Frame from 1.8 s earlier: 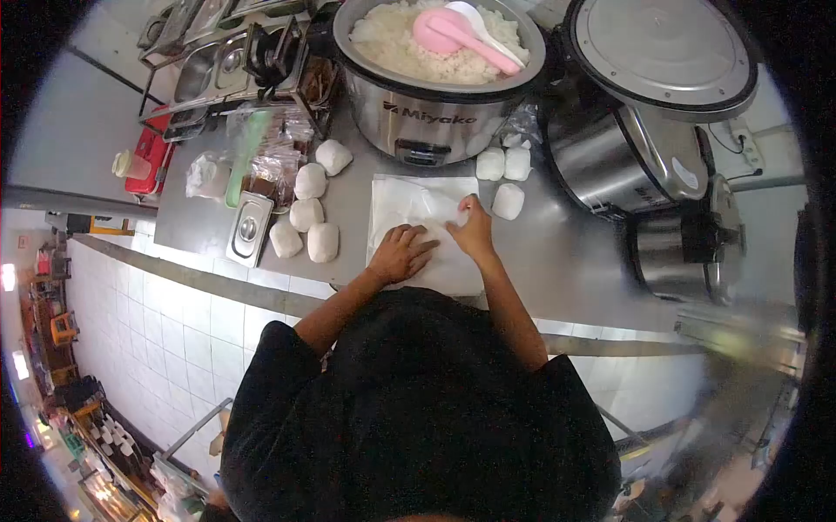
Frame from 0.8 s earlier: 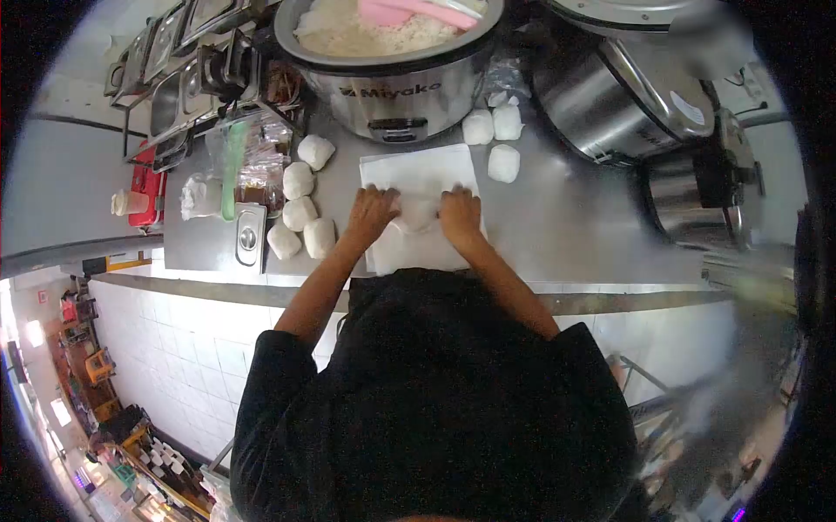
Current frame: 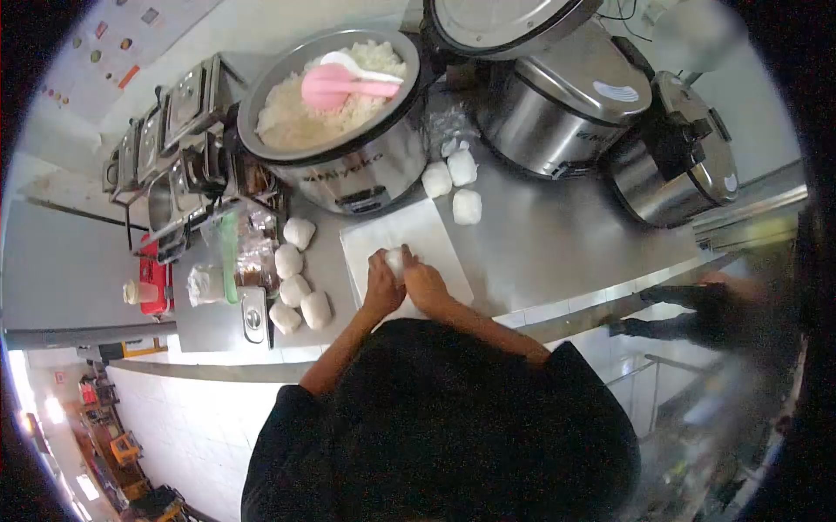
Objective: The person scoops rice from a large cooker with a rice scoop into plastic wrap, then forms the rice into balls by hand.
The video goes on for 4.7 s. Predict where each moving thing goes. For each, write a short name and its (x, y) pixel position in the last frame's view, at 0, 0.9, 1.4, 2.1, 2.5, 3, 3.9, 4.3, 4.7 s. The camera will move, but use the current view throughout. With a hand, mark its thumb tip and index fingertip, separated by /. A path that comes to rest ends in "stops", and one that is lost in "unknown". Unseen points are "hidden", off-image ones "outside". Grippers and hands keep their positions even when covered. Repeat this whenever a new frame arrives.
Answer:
pink rice scoop: (336, 86) (336, 86) (336, 86) (323, 89) (303, 81) (328, 128) (311, 15) (285, 110) (276, 107)
white rice paddle: (353, 68) (353, 68) (353, 68) (353, 68) (353, 68) (353, 68) (335, 76) (344, 66) (298, 114)
paper-wrapped rice portion: (395, 260) (485, 161) stops
paper-wrapped rice portion: (466, 206) (471, 206) (469, 184) stops
left hand: (404, 276)/(391, 249) (469, 229)/(480, 205) (471, 199)/(475, 176) (271, 212)/(258, 200) (311, 187)/(242, 165) (308, 187)/(243, 163) (284, 57)/(306, 64) (259, 143)/(263, 126) (259, 139)/(265, 125)
right hand: (403, 277)/(406, 250) (470, 171)/(499, 161) (493, 176)/(499, 161) (332, 68)/(340, 63) (304, 73)/(312, 65) (326, 126)/(342, 117) (307, 41)/(302, 59) (360, 75)/(349, 59) (305, 103)/(339, 113)

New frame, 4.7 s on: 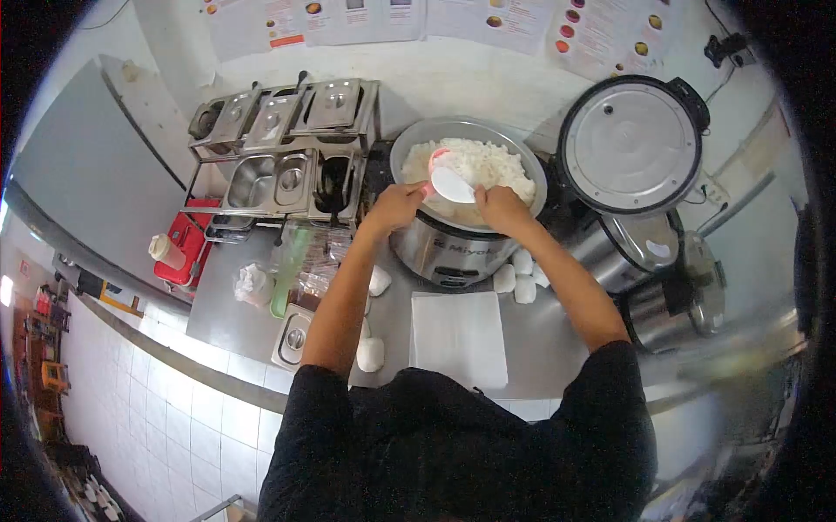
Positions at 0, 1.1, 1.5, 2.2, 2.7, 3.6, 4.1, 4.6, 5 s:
pink rice scoop: (438, 170) (453, 177) (447, 180) (458, 347) (441, 166) stops
white rice paddle: (455, 187) (466, 151) (481, 175) stops
left hand: (422, 190)/(424, 179) (421, 190)/(424, 181) (414, 224)/(408, 192) (422, 383)/(431, 372) (432, 361)/(430, 357) (434, 351)/(430, 353) (458, 370)/(470, 353) (466, 352)/(476, 341) (435, 359)/(441, 346)
right hand: (477, 185)/(488, 204) (490, 156)/(501, 176) (487, 205)/(490, 191) (473, 358)/(470, 335) (482, 278)/(480, 245) (487, 359)/(491, 356) (487, 328)/(491, 324) (497, 358)/(494, 347) (480, 368)/(483, 355)

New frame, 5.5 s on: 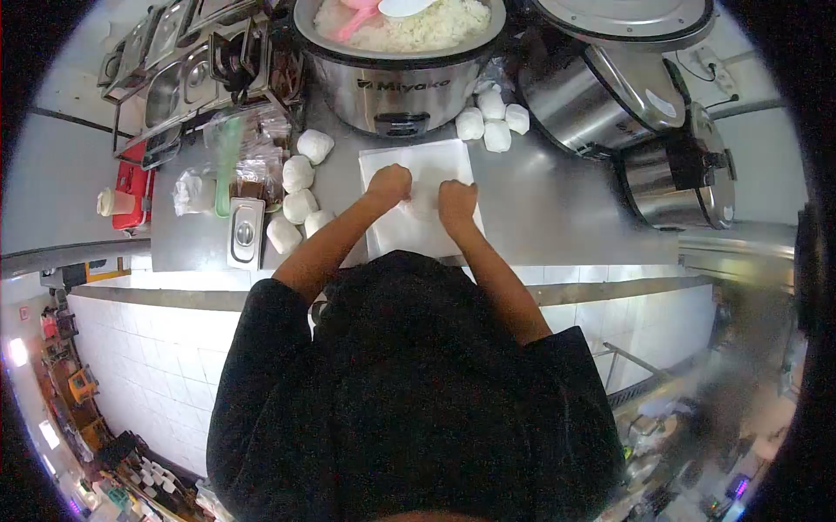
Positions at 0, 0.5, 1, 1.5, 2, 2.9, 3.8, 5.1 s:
pink rice scoop: (361, 10) (361, 10) (361, 10) (361, 10) (361, 10) outside (401, 3) (357, 21)
white rice paddle: (409, 5) (409, 5) (409, 5) (409, 5) (409, 5) (409, 5) (409, 5) (378, 13)
paper-wrapped rice portion: (422, 200) (424, 196) (477, 192) (544, 147) (528, 146) stops
left hand: (407, 199)/(401, 192) (424, 225)/(425, 186) (481, 231)/(471, 183) (427, 230)/(440, 199) (308, 206)/(302, 185) (356, 84)/(290, 48) (303, 58)/(270, 38) (344, 33)/(357, 35)
right hand: (445, 192)/(447, 186) (435, 212)/(437, 211) (456, 191)/(489, 172) (533, 139)/(553, 147) (452, 7)/(454, 11) outside (416, 4)/(417, 23) outside/(430, 8)

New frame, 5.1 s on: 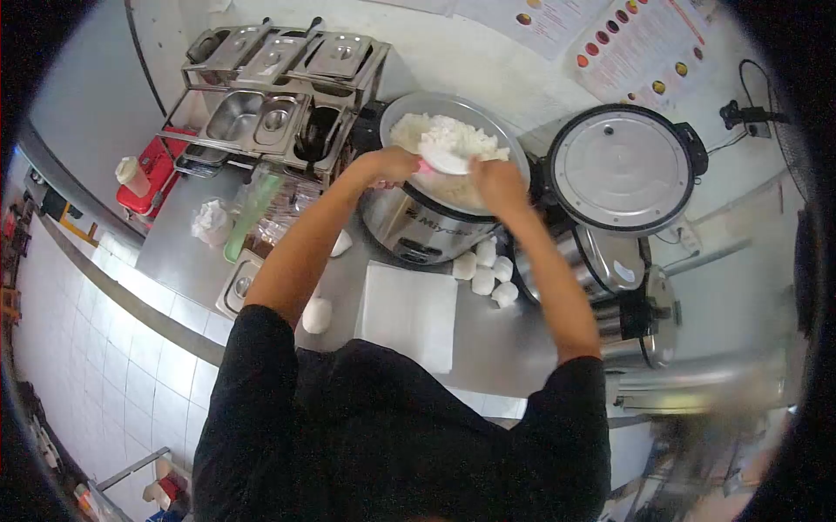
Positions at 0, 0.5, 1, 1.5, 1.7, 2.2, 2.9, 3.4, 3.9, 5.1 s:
pink rice scoop: (431, 161) (440, 158) (439, 150) (430, 173) (455, 285) (462, 213) (447, 175) stops
white rice paddle: (447, 161) (453, 155) (461, 136) (517, 167) stops
left hand: (418, 166)/(423, 170) (413, 170)/(425, 165) (412, 167)/(421, 160) (412, 225)/(400, 189) (408, 318)/(389, 271) (376, 355)/(381, 348) (378, 341)/(379, 325) (397, 323)/(396, 305) (402, 344)/(417, 330) (390, 314)/(404, 309)
right hand: (477, 162)/(486, 174) (475, 159)/(483, 175) (485, 141)/(495, 155) (451, 218)/(449, 204) (430, 300)/(427, 289) (476, 247)/(487, 223) (420, 361)/(422, 359) (434, 321)/(448, 313) (427, 313)/(434, 307) (420, 344)/(432, 337)

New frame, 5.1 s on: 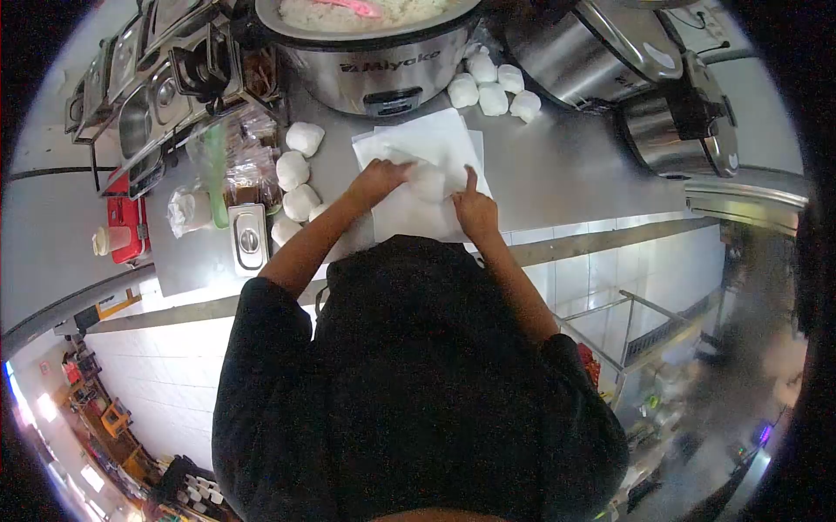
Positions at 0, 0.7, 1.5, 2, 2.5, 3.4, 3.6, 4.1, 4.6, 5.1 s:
pink rice scoop: (344, 4) (344, 4) (344, 4) (344, 4) (344, 4) (344, 4) (344, 4) (344, 4) outside outside
paper-wrapped rice portion: (427, 181) (428, 179) (457, 177) (508, 142) (468, 119) (470, 126) stops
stack of white wrapping sheets: (423, 180) (423, 180) (423, 180) (423, 177) (405, 175) stops
left hand: (399, 182)/(412, 170) (408, 172)/(405, 165) (458, 205)/(445, 163) (450, 203)/(449, 164) (421, 206)/(404, 163) (432, 198)/(430, 163) unknown
right hand: (449, 200)/(459, 186) (444, 200)/(445, 196) (451, 179)/(476, 156) (491, 132)/(515, 134) (453, 115)/(488, 115) (517, 110)/(540, 99) (509, 115)/(534, 102) outside (334, 5)/outside outside

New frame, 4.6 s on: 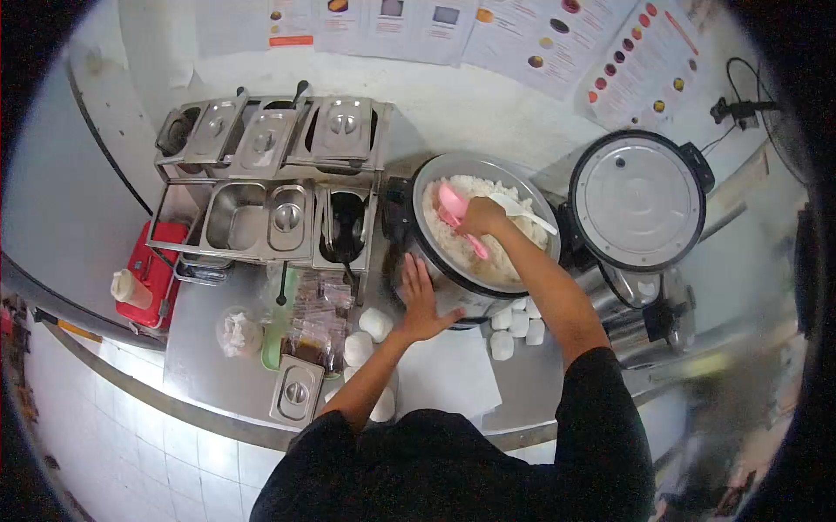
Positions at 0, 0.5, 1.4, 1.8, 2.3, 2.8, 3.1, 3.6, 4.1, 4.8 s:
pink rice scoop: (455, 206) (482, 168) (478, 242) (536, 196) (496, 228) (465, 228) (474, 230) (476, 234) (481, 230) (469, 230)
white rice paddle: (512, 207) (512, 207) (512, 207) (512, 207) (522, 208) (483, 229) (513, 256) (496, 224) (495, 218) (528, 214)
left hand: (462, 308)/(419, 259) (460, 309)/(419, 263) (455, 307)/(418, 264) (528, 262)/(514, 261) (487, 249)/(481, 235) (454, 251)/(457, 229) (465, 254)/(455, 255) (469, 254)/(460, 264) (466, 260)/(471, 247) (459, 279)/(462, 266)
right hand: (458, 231)/(474, 217) (511, 180)/(512, 169) (502, 250)/(504, 243) (543, 223)/(527, 230) (535, 216)/(536, 207) (518, 232)/(525, 241) (545, 251)/(552, 258) (526, 225)/(531, 240) (521, 227)/(527, 239) (549, 216)/(562, 210)

